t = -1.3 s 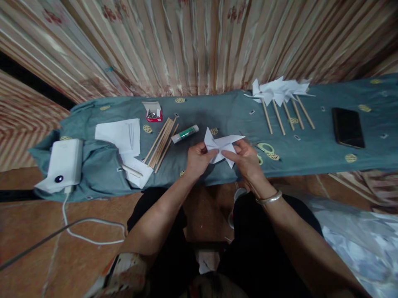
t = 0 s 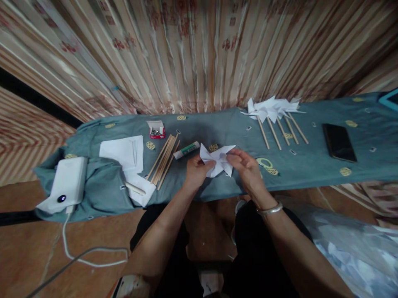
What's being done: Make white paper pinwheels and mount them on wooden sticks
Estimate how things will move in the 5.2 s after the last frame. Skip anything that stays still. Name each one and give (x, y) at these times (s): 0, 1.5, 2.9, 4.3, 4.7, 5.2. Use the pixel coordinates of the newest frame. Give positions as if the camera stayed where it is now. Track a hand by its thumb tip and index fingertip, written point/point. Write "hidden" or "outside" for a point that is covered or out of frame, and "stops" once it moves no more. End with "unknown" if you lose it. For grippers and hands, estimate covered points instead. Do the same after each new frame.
white paper pinwheel: (218, 161) (130, 143) (179, 151) (201, 156) (207, 158) (207, 159)
left hand: (218, 162)/(214, 157) (131, 145)/(128, 144) (181, 153)/(177, 150) (201, 158)/(197, 153) (208, 160)/(204, 155) (212, 161)/(207, 159)
right hand: (226, 157)/(227, 152) (152, 126)/(155, 129) (213, 158)/(217, 157) (219, 169)/(217, 171) (218, 161)/(219, 162) (212, 164)/(213, 165)

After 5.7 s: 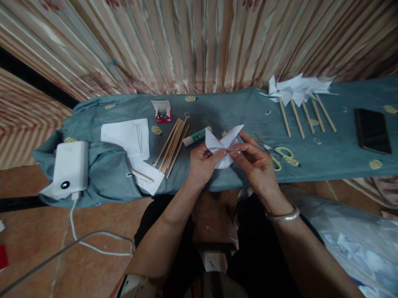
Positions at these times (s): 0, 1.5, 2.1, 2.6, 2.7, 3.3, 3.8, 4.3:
white paper pinwheel: (225, 147) (223, 148) (227, 149) (230, 153) (230, 153) (230, 155) (230, 157) (230, 159)
left hand: (231, 150)/(223, 148) (230, 151)/(225, 143) (233, 152)/(224, 146) (235, 157)/(227, 153) (235, 157)/(226, 154) (234, 158)/(227, 155) stops

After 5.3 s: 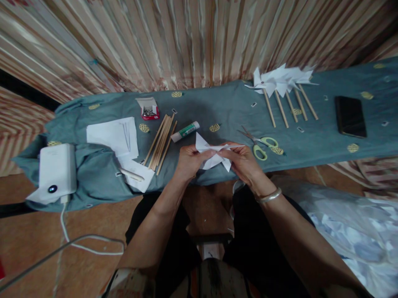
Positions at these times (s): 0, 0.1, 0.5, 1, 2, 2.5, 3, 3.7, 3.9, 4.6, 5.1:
white paper pinwheel: (216, 152) (216, 152) (216, 152) (217, 149) (215, 148) (212, 150) (211, 147) (219, 144) (222, 145) (226, 146) (224, 159)
left hand: (217, 152)/(213, 150) (217, 152)/(213, 150) (217, 152)/(213, 151) (219, 151)/(213, 148) (217, 153)/(212, 148) (216, 151)/(211, 150) (184, 135)/(186, 134) (168, 142)/(169, 141) (164, 139)/(167, 139) (164, 141)/(167, 142) (185, 145)/(181, 145)
right hand: (216, 153)/(217, 150) (217, 153)/(217, 151) (216, 152)/(218, 152) (217, 150)/(219, 151) (213, 152)/(214, 150) (212, 154)/(213, 152) (212, 147)/(212, 145) (220, 145)/(219, 142) (223, 146)/(222, 142) (228, 147)/(226, 142) (226, 162)/(225, 162)

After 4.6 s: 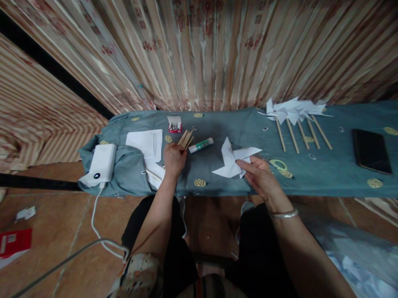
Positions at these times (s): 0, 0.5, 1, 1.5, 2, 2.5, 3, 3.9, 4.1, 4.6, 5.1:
white paper pinwheel: (235, 161) (233, 171) (232, 190) (228, 190) (229, 188) (228, 187) (227, 187) (227, 186) (228, 187) (227, 184) (228, 181)
wooden stick: hidden (199, 159) (218, 204) (218, 199) (218, 199) (218, 199) (218, 199) (217, 198) (215, 202) (214, 209) (215, 211)
left hand: (183, 150)/(186, 152) (201, 156)/(198, 155) (226, 191)/(225, 199) (224, 193)/(223, 197) (224, 194)/(222, 198) (224, 193)/(223, 198) (224, 192)/(223, 198) (224, 191)/(223, 197) (224, 192)/(223, 196) (225, 196)/(224, 197) (225, 198)/(224, 197)
right hand: (236, 161)/(235, 157) (233, 173)/(233, 174) (239, 190)/(236, 190) (238, 189)/(230, 188) (237, 187)/(230, 185) (235, 188)/(229, 183) (236, 187)/(229, 184) (233, 184)/(230, 184) (232, 183)/(229, 184) (230, 183)/(228, 182) (227, 183)/(231, 183)

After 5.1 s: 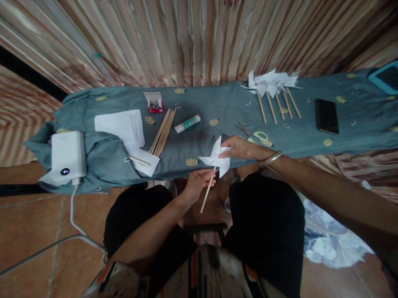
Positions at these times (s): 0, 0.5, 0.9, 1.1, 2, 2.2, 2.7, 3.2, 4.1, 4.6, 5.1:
wooden stick: (209, 185) (213, 187) (216, 188) (216, 187) (215, 188) (216, 187) (216, 188) (218, 189) (213, 188) (216, 189) (220, 189)
left hand: (217, 172)/(215, 172) (220, 172)/(220, 173) (222, 172)/(222, 174) (222, 172)/(221, 174) (222, 172)/(221, 175) (222, 172)/(221, 175) (222, 172)/(221, 174) (223, 172)/(222, 176) (221, 172)/(219, 177) (223, 172)/(221, 176) (225, 171)/(224, 177)

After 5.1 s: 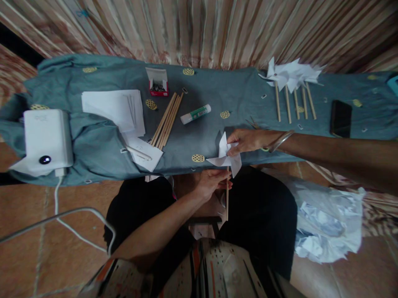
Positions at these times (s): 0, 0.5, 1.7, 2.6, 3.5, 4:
white paper pinwheel: (226, 156) (227, 152) (217, 94) (234, 97) (233, 97) (239, 99)
wooden stick: (227, 189) (225, 188) (217, 135) (224, 135) (224, 136) (227, 137)
metal thumbtack: hidden hidden (217, 94) (234, 98) (233, 97) (240, 99)
left hand: (235, 171)/(232, 176) (234, 170)/(231, 173) (221, 116)/(219, 118) (232, 128)/(226, 125) (233, 128)/(227, 126) (237, 129)/(231, 126)
right hand: (228, 157)/(228, 157) (227, 156)/(231, 155) (215, 139)/(214, 140) (258, 104)/(248, 107) (264, 104)/(255, 118) (259, 104)/(257, 109)

